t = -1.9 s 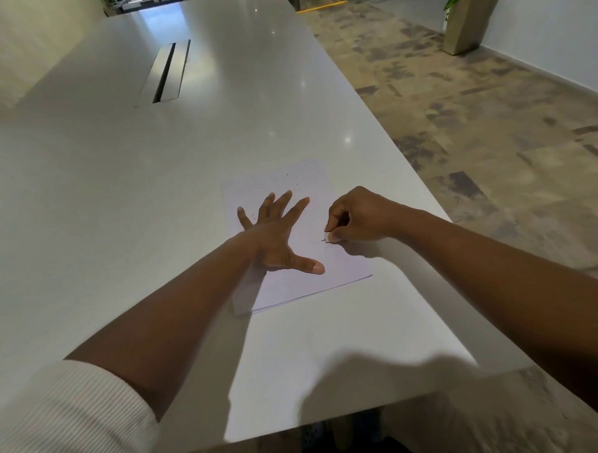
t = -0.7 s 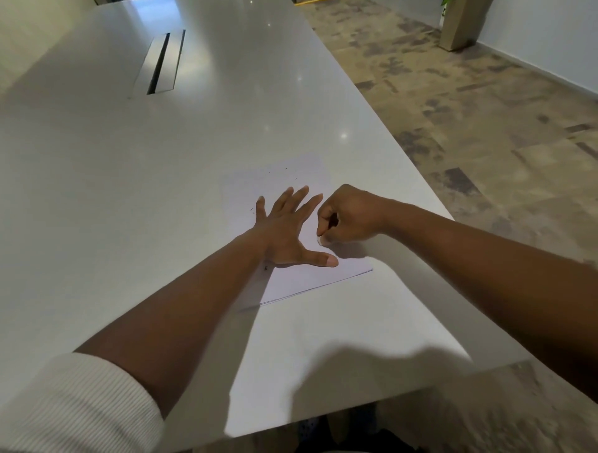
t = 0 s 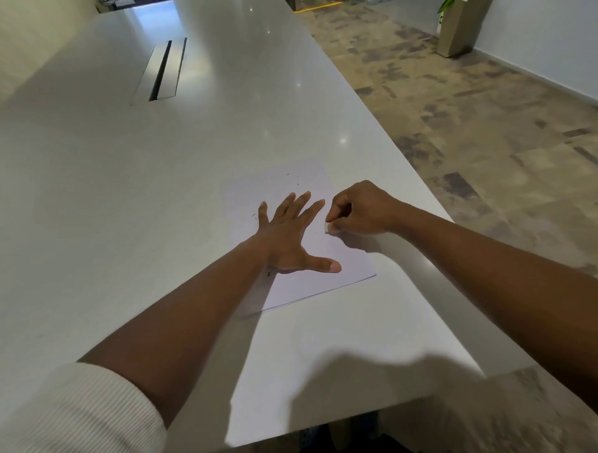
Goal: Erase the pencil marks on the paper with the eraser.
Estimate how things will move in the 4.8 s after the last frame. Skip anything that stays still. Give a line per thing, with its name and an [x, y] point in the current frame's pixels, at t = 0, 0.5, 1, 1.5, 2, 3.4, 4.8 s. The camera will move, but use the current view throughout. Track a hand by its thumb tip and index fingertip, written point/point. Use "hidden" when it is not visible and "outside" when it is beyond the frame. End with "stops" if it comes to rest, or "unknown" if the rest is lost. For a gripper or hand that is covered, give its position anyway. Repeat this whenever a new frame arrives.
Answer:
small white eraser: [327, 228] [315, 222] [315, 222] [315, 222] [332, 250] [303, 246] [302, 203]
left hand: [339, 266]/[322, 198] [329, 264]/[311, 194] [317, 255]/[298, 189] [325, 259]/[310, 193] [327, 260]/[313, 195] [328, 261]/[303, 192] [312, 227]/[280, 177]
right hand: [330, 228]/[330, 225] [318, 220]/[322, 215] [318, 219]/[321, 215] [314, 219]/[318, 217] [332, 249]/[333, 248] [306, 242]/[307, 242] [304, 202]/[308, 200]

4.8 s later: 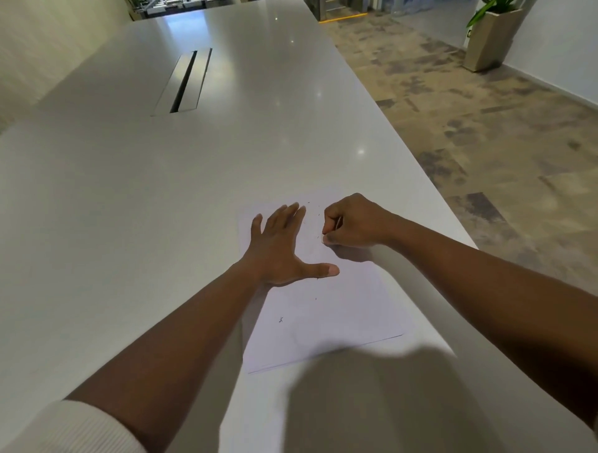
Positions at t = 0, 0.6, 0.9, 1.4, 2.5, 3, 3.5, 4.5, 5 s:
small white eraser: [324, 239] [304, 250] [299, 249] [317, 225] [320, 240] [316, 222] [306, 232] stops
left hand: [335, 268]/[301, 206] [337, 269]/[303, 205] [336, 269]/[305, 206] [337, 269]/[303, 205] [336, 269]/[303, 205] [336, 268]/[303, 205] [336, 267]/[303, 204] [311, 217]/[287, 235] [296, 205]/[293, 211]
right hand: [327, 238]/[331, 236] [311, 248]/[311, 250] [308, 242]/[311, 245] [318, 225]/[321, 223] [321, 242]/[324, 240] [320, 219]/[323, 220] [310, 231]/[315, 230] [309, 228]/[312, 225] [308, 229]/[312, 225]

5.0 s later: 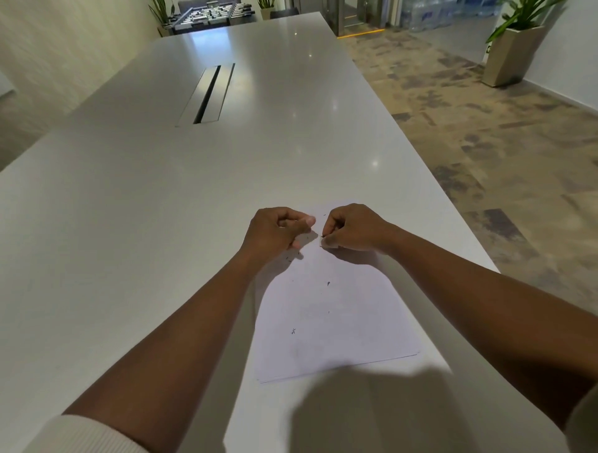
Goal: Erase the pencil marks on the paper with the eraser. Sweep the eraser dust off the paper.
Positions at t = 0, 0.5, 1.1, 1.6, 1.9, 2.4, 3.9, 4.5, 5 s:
small white eraser: [321, 241] [323, 241] [317, 270] [316, 288] [302, 255] [327, 250] [320, 270] [329, 241] [334, 228]
left hand: [312, 218]/[309, 224] [340, 267]/[328, 225] [326, 301]/[314, 230] [325, 304]/[314, 230] [324, 305]/[316, 239] [325, 303]/[313, 229] [308, 272]/[311, 227] [318, 262]/[316, 223] [315, 203]/[308, 226]
right hand: [324, 242]/[327, 238] [324, 242]/[324, 237] [323, 268]/[321, 268] [319, 284]/[318, 283] [311, 252]/[307, 256] [332, 246]/[330, 247] [321, 272]/[323, 271] [339, 242]/[327, 243] [338, 224]/[338, 230]

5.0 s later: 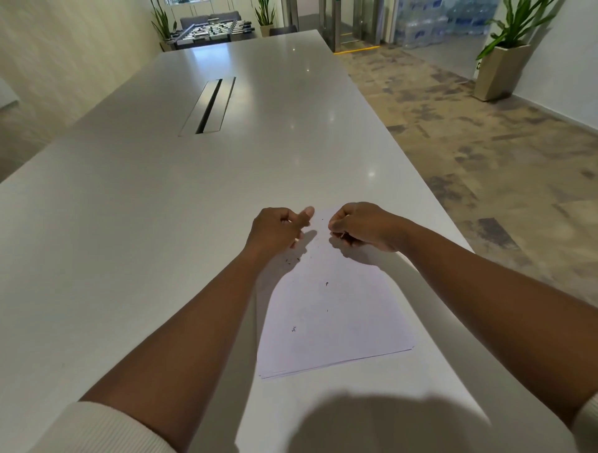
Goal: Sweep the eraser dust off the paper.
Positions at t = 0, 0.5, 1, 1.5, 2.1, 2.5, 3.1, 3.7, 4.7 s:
small white eraser: [331, 231] [316, 205] [316, 204] [311, 215] [316, 223] [319, 227] [320, 226] [313, 228] [313, 222]
left hand: [313, 207]/[306, 229] [315, 188]/[318, 208] [313, 198]/[314, 205] [298, 220]/[307, 217] [305, 217]/[310, 225] [306, 227]/[318, 228] [310, 229]/[315, 227] [296, 234]/[309, 230] [305, 222]/[309, 220]
right hand: [335, 227]/[335, 233] [320, 205]/[316, 204] [317, 211]/[321, 203] [318, 219]/[323, 212] [325, 232]/[325, 220] [324, 234]/[326, 224] [319, 232]/[323, 225] [322, 236]/[322, 225] [324, 227]/[322, 220]

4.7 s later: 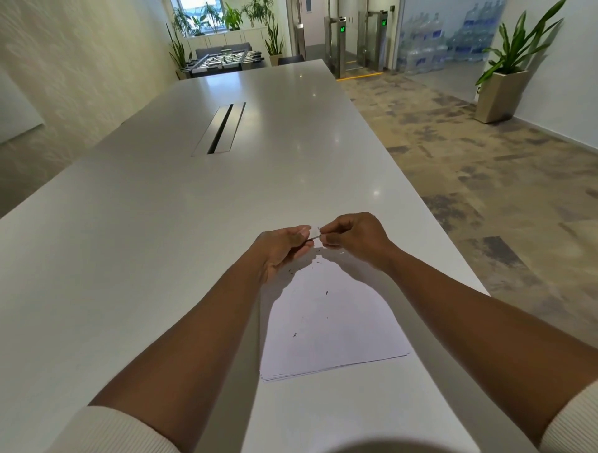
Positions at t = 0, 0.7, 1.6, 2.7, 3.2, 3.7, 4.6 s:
small white eraser: [314, 234] [313, 231] [315, 238] [334, 222] [327, 219] [324, 222] [342, 202]
left hand: [307, 235]/[310, 233] [306, 234]/[311, 224] [310, 234]/[312, 243] [308, 230]/[301, 229] [307, 231]/[306, 223] [303, 210]/[300, 224] [306, 222]/[297, 224]
right hand: [324, 239]/[323, 232] [320, 229]/[319, 232] [322, 243]/[320, 230] [335, 227]/[335, 223] [333, 224]/[332, 222] [327, 225]/[330, 223] [346, 207]/[347, 201]

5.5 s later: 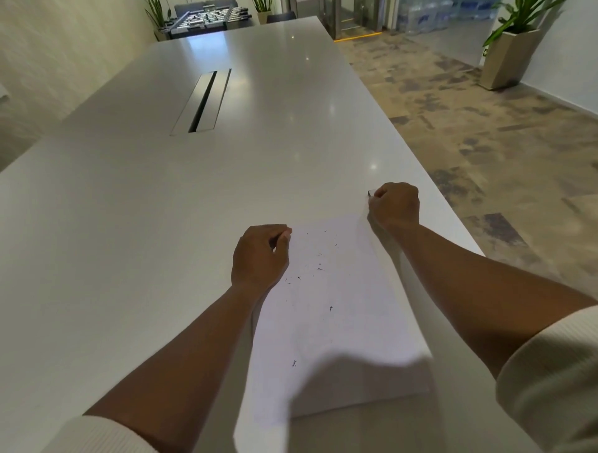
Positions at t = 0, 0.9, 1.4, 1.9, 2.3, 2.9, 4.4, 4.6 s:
left hand: [281, 233]/[271, 248] [278, 237]/[290, 227] [278, 238]/[289, 227] [277, 238]/[290, 227] [278, 235]/[289, 226] [269, 239]/[283, 232] stops
right hand: [379, 195]/[378, 203] [312, 231]/[303, 245] [325, 201]/[307, 235] [329, 200]/[312, 224] [316, 212]/[305, 244] [277, 279]/[279, 268] [274, 368]/[263, 285] [297, 286]/[297, 253]

